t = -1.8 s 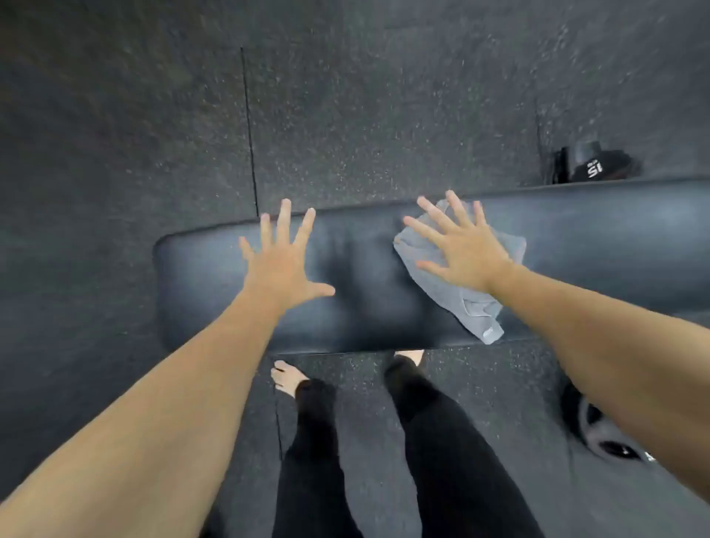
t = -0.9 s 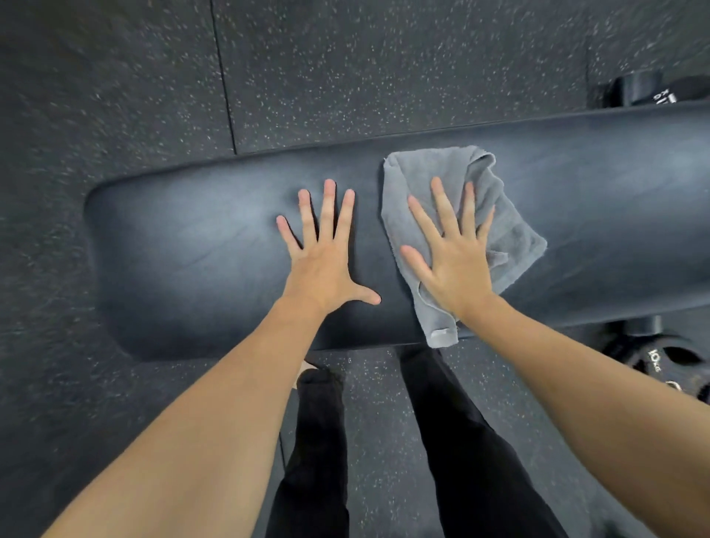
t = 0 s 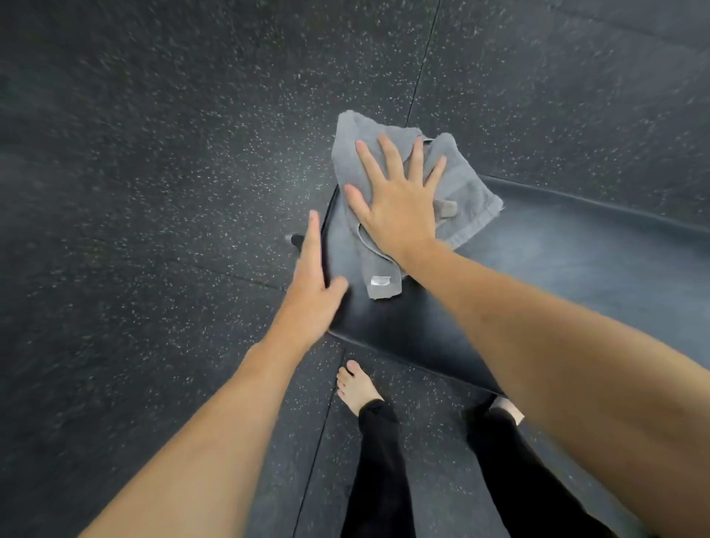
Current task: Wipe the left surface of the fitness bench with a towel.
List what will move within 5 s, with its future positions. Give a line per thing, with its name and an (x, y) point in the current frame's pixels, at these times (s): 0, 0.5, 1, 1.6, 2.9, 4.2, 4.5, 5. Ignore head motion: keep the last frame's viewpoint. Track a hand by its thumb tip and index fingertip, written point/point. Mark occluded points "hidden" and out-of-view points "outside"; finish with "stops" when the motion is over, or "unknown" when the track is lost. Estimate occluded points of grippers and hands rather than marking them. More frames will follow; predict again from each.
grey towel: (404, 194) (446, 331) (480, 228) (557, 337) outside outside outside outside
left hand: (341, 279)/(314, 211) (360, 250)/(360, 218) (402, 258)/(396, 219) (409, 257)/(398, 216) (578, 280)/(570, 235) outside outside outside
right hand: (349, 189)/(362, 149) (404, 368)/(398, 321) (421, 218)/(434, 179) (490, 342)/(501, 294) outside outside outside outside

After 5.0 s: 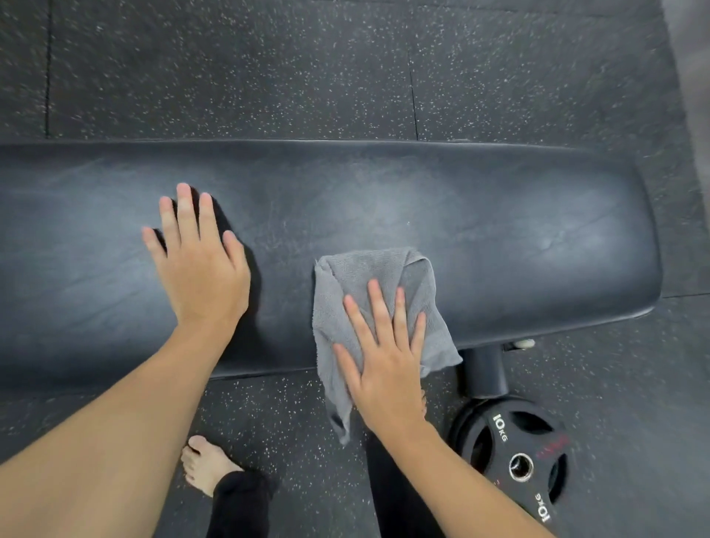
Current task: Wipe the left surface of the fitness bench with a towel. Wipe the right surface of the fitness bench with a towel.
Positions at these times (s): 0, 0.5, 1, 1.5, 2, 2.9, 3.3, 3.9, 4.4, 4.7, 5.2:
grey towel: (379, 324) (490, 294) (444, 195) (529, 272) (584, 286) (612, 208) (621, 257) (516, 221) (508, 181) (387, 180) (415, 185)
left hand: (222, 234)/(198, 196) (389, 208)/(373, 166) (384, 207)/(370, 166) (397, 210)/(380, 169) (482, 200)/(468, 158) (477, 203)/(466, 160) (483, 203)/(467, 159) (348, 182)/(334, 148) (340, 191)/(334, 148) (332, 192)/(323, 151) (317, 199)/(316, 164)
right hand: (339, 339)/(352, 295) (458, 307)/(464, 268) (411, 176)/(412, 145) (490, 255)/(502, 221) (559, 276)/(567, 246) (595, 170)/(599, 151) (589, 234)/(603, 208) (477, 204)/(481, 171) (475, 130)/(488, 149) (332, 127)/(352, 145) (386, 134)/(396, 156)

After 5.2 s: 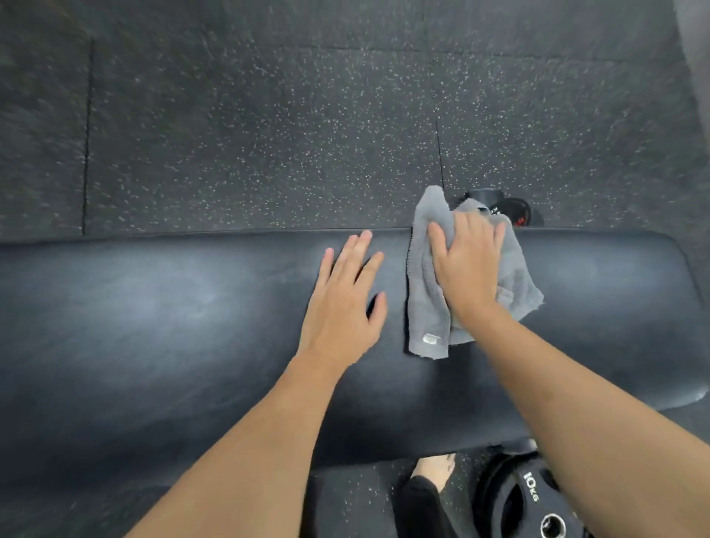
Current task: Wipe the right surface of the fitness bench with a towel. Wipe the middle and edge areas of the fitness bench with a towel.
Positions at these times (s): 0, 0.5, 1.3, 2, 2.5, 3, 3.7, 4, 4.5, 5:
grey towel: (466, 272) (306, 273) (299, 271) (202, 272) (158, 282) outside outside outside outside (55, 442)
left hand: (372, 290)/(369, 252) (126, 296)/(116, 254) (120, 298)/(113, 254) (118, 299)/(111, 257) outside outside outside outside outside outside
right hand: (437, 223)/(445, 240) (254, 222)/(280, 241) (257, 219)/(283, 242) (139, 233)/(176, 244) (107, 232)/(152, 248) outside outside outside outside (78, 473)/outside

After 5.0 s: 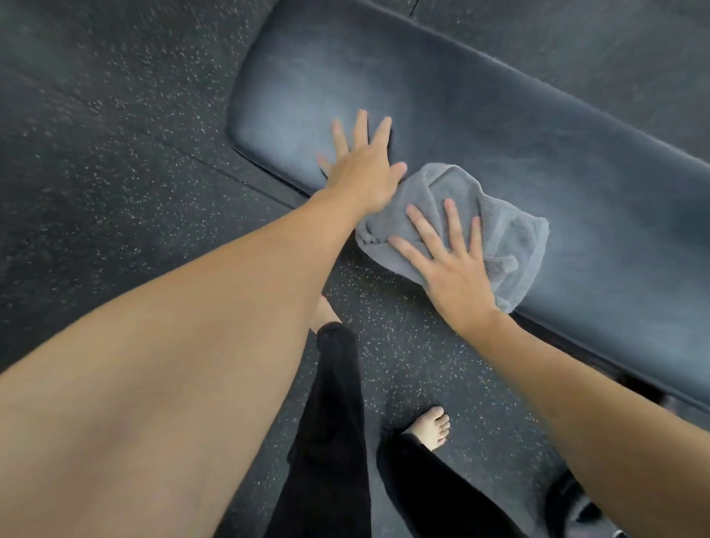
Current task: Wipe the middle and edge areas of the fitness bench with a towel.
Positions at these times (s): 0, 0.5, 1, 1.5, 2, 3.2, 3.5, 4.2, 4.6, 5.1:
grey towel: (455, 235) (530, 272) (570, 295) (654, 346) outside outside outside outside outside outside
left hand: (399, 165)/(381, 121) (427, 175)/(405, 134) (426, 177)/(405, 136) (485, 206)/(470, 166) (691, 289)/(696, 246) outside outside outside outside outside
right hand: (435, 266)/(402, 225) (479, 303)/(487, 250) (491, 314)/(527, 259) (606, 363)/(624, 315) (670, 403)/outside outside outside outside outside outside

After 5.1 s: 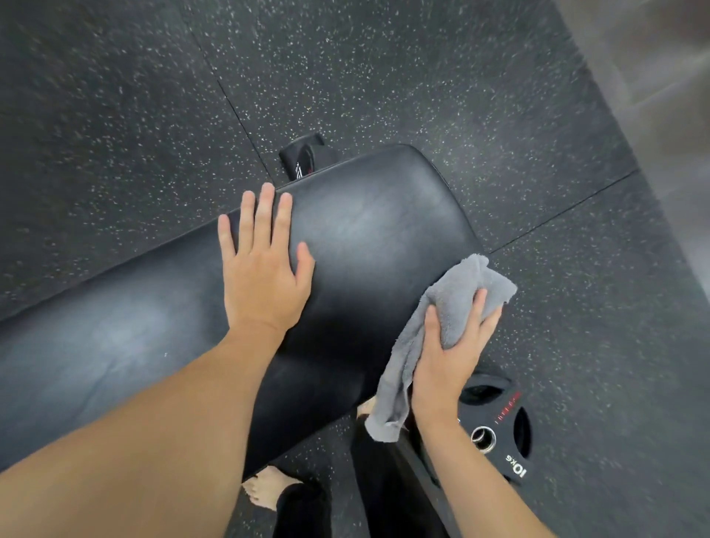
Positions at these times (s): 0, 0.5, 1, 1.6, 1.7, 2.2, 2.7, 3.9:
grey towel: (442, 324) (455, 248) (407, 196) (360, 202) (334, 216) (150, 283) (86, 322) outside
left hand: (294, 242)/(277, 196) (295, 245)/(278, 196) (295, 244)/(279, 197) (249, 264)/(239, 228) (164, 299)/(151, 264) (12, 426)/outside outside outside
right hand: (432, 306)/(482, 285) (441, 203)/(439, 196) (366, 153)/(378, 155) (306, 181)/(322, 177) (265, 206)/(280, 182) (77, 272)/(102, 271) (5, 322)/(56, 313) outside

